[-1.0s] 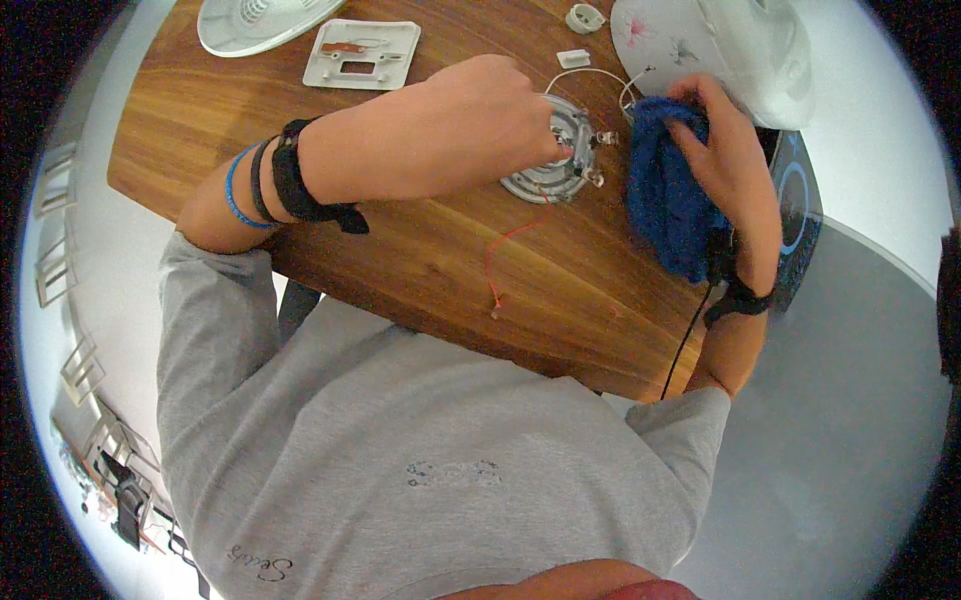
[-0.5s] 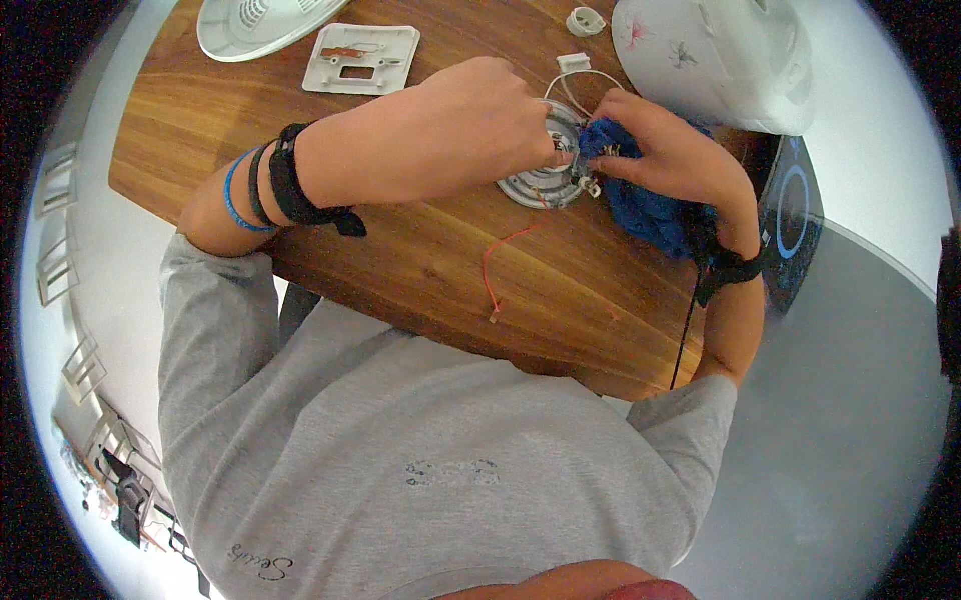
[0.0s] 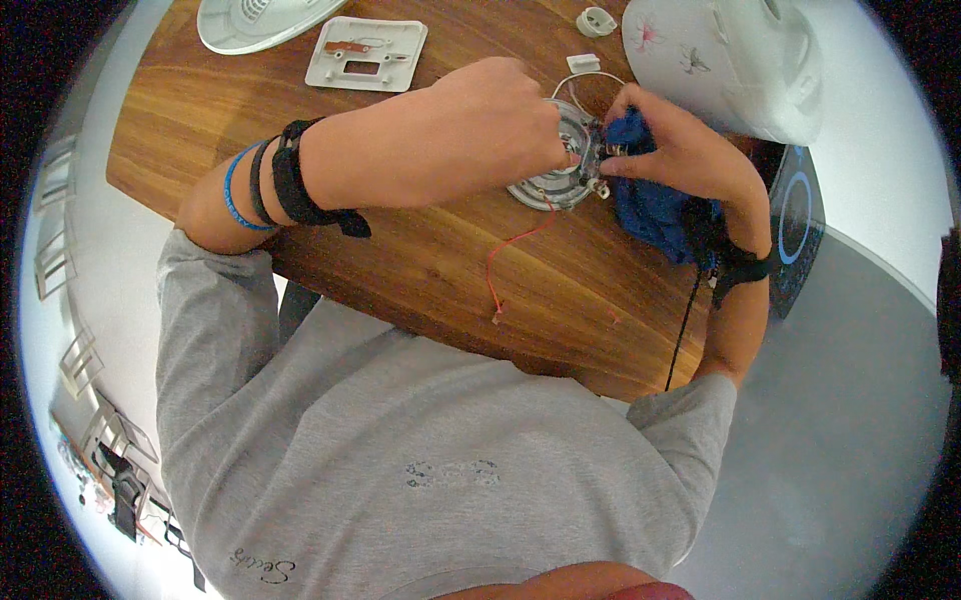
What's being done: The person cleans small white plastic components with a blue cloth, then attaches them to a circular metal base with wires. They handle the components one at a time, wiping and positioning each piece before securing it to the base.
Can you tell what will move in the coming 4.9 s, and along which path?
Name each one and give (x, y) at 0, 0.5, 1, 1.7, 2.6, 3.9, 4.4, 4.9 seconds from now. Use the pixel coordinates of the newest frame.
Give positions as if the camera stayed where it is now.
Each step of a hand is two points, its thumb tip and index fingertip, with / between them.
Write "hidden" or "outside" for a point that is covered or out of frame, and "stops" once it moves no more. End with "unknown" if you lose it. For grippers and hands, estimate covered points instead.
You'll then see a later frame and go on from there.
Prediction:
blue cloth: (652, 195) (653, 197) (663, 182) (666, 183) (675, 183) (703, 226) (681, 173) (670, 177)
white rectangular plastic panel: (366, 54) (366, 54) (366, 54) (366, 54) (366, 54) (510, 9) (729, 86) (679, 117)
left hand: (506, 151)/(555, 154) (509, 144)/(560, 154) (508, 149)/(564, 150) (493, 150)/(555, 156) (524, 143)/(591, 135) (494, 41)/outside (713, 135)/(739, 52) (609, 180)/(709, 78)
right hand: (610, 170)/(614, 129) (637, 156)/(626, 145) (610, 204)/(604, 177) (631, 174)/(635, 147) (635, 215)/(631, 134) (709, 201)/(702, 150) (692, 133)/(721, 101) (683, 118)/(705, 100)

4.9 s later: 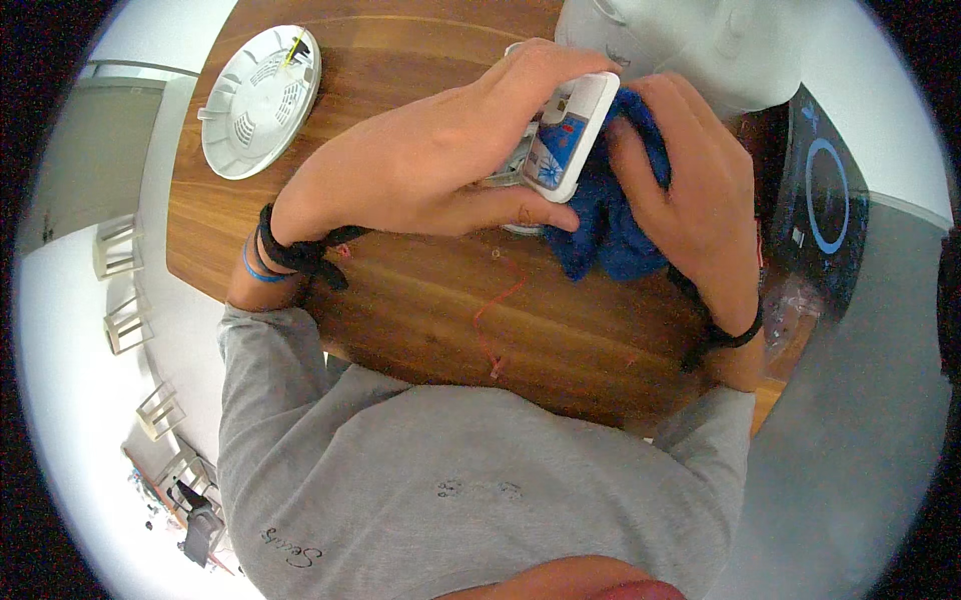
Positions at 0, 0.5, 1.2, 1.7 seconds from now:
white rectangular plastic panel: (571, 135) (556, 144) (560, 150) (551, 158)
left hand: (545, 222)/(606, 71) (535, 205)/(600, 82) (521, 202)/(586, 89) (518, 198)/(589, 109)

